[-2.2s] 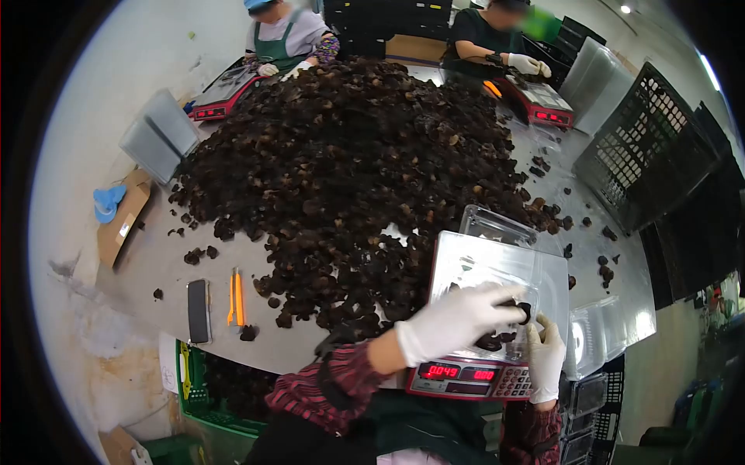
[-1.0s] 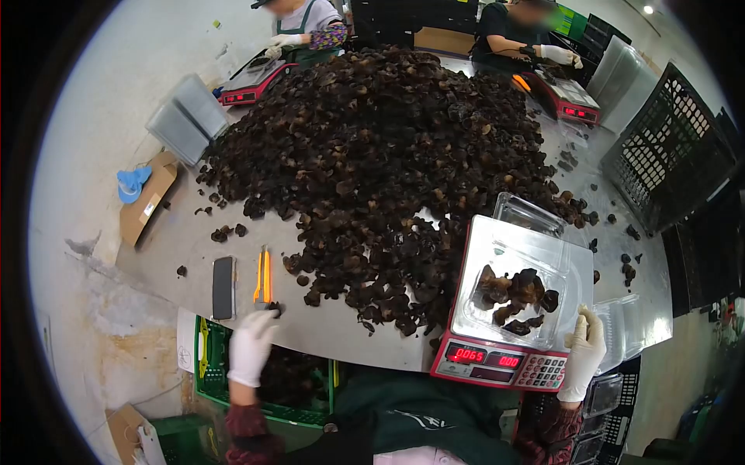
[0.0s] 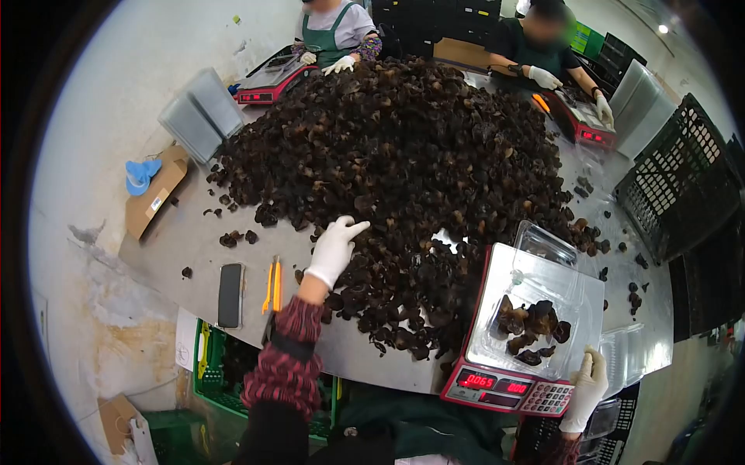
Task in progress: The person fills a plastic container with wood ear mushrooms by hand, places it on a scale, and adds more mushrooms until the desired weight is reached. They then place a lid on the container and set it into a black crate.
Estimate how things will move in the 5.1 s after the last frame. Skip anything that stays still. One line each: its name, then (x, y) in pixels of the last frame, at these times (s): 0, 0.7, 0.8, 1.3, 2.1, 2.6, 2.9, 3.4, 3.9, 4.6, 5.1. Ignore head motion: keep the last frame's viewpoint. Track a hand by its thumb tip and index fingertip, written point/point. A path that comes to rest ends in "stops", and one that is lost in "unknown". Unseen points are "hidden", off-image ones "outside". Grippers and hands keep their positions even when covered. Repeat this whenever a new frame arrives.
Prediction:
left hand: (351, 243)/(365, 228) (536, 332)/(556, 312) (495, 297)/(501, 273) (373, 302)/(393, 280) (397, 208)/(412, 191) (378, 220)/(385, 205) (526, 315)/(551, 308) (498, 307)/(509, 287) (358, 248)/(359, 237) (514, 317)/(531, 305) (373, 286)/(380, 274)
right hand: (586, 358)/(587, 350) (562, 343)/(563, 336) (561, 346)/(563, 336) (570, 348)/(573, 338) (602, 362)/(600, 369) (611, 362)/(615, 360) (560, 347)/(578, 330) (577, 347)/(584, 332) (586, 352)/(588, 344) (556, 347)/(573, 330) (569, 351)/(577, 338)

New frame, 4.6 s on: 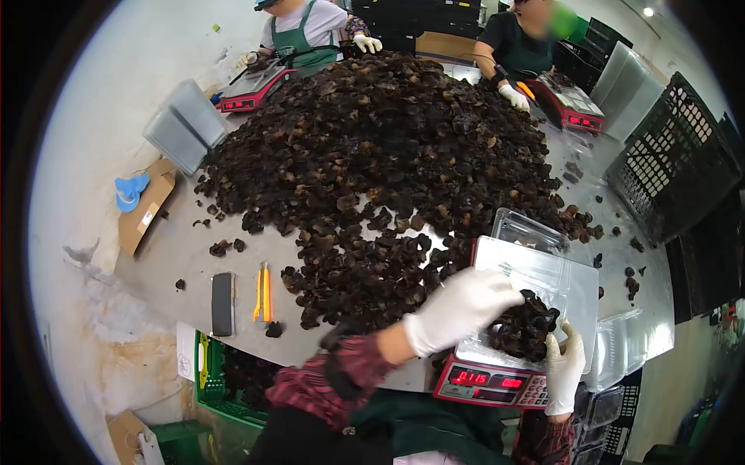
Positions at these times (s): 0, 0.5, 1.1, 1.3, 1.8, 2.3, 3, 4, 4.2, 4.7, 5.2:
left hand: (500, 312)/(517, 299) (359, 287)/(365, 274) (367, 241)/(384, 232) (470, 293)/(498, 288) (481, 297)/(493, 284) (488, 312)/(490, 307) (493, 319)/(498, 306) (249, 330)/(249, 316) (372, 321)/(378, 308) (388, 293)/(391, 287) (402, 352)/(406, 344)
right hand: (549, 340)/(566, 321) (563, 343)/(571, 329) (551, 343)/(563, 330) (548, 336)/(563, 324) (559, 334)/(575, 318) (521, 316)/(529, 299) (526, 316)/(536, 297) (525, 289)/(532, 282) (533, 298)/(539, 281) (584, 354)/(584, 342) (569, 365)/(568, 354)

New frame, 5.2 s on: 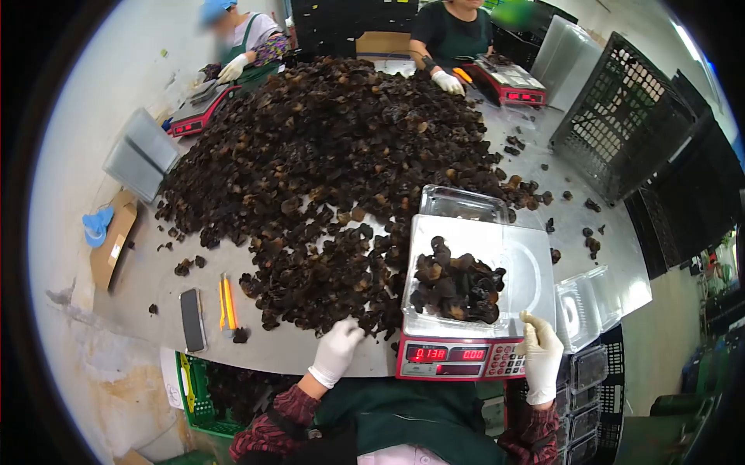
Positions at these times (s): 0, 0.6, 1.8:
left hand: (359, 339)/(361, 330) (480, 306)/(489, 281) (443, 314)/(464, 288)

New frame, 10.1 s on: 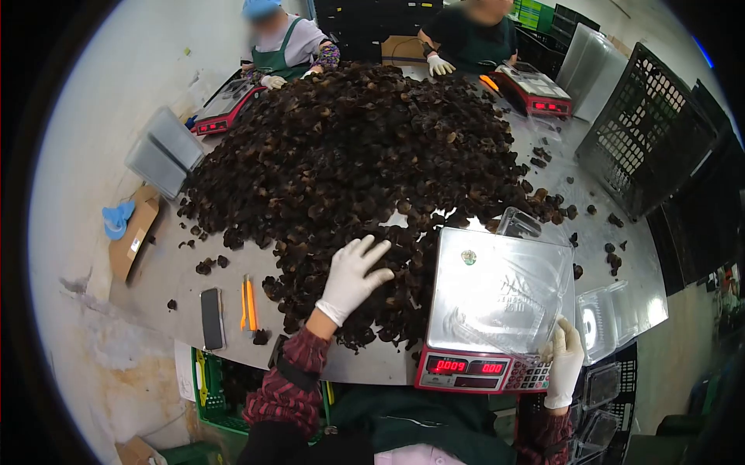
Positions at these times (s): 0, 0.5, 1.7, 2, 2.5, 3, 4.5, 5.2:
clear plastic clamshell container: (521, 291) (519, 292) (497, 284) (495, 287) (491, 277) hidden (490, 281) (493, 283)
left hand: (389, 274)/(385, 243) (361, 295)/(364, 271) (464, 306)/(475, 297) (378, 238)/(385, 214) (338, 238)/(341, 233) unknown
right hand: (557, 331)/(557, 320) (555, 332)/(557, 321) (525, 328)/(528, 314) (536, 323)/(540, 311) (555, 334)/(555, 327) unknown

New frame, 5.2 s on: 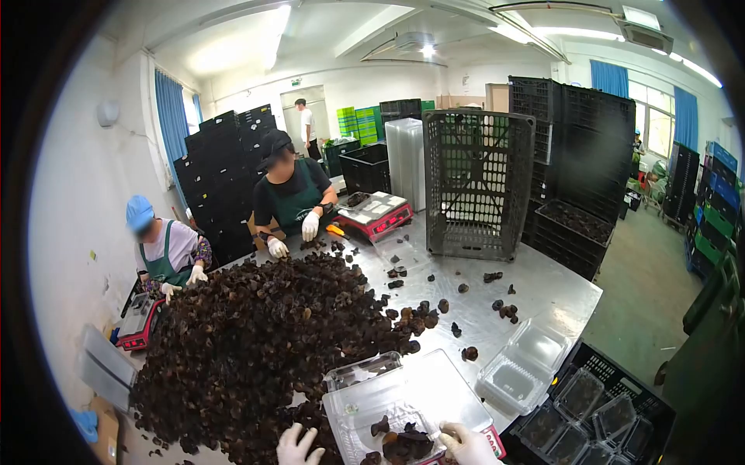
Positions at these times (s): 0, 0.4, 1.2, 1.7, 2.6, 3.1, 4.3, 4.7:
clump of wood ear mushroom: hidden hidden hidden hidden hidden (408, 447) outside outside
left hand: (320, 450)/(314, 433) (292, 453)/(293, 452) (336, 453)/(331, 439) (267, 439)/(263, 432) (376, 453)/(379, 438) outside outside outside
right hand: (438, 437)/(440, 426) (446, 437)/(446, 427) (437, 431)/(440, 419) (449, 428)/(451, 416) (423, 441)/(426, 423) (417, 432)/(419, 428) (392, 457)/(395, 447) outside

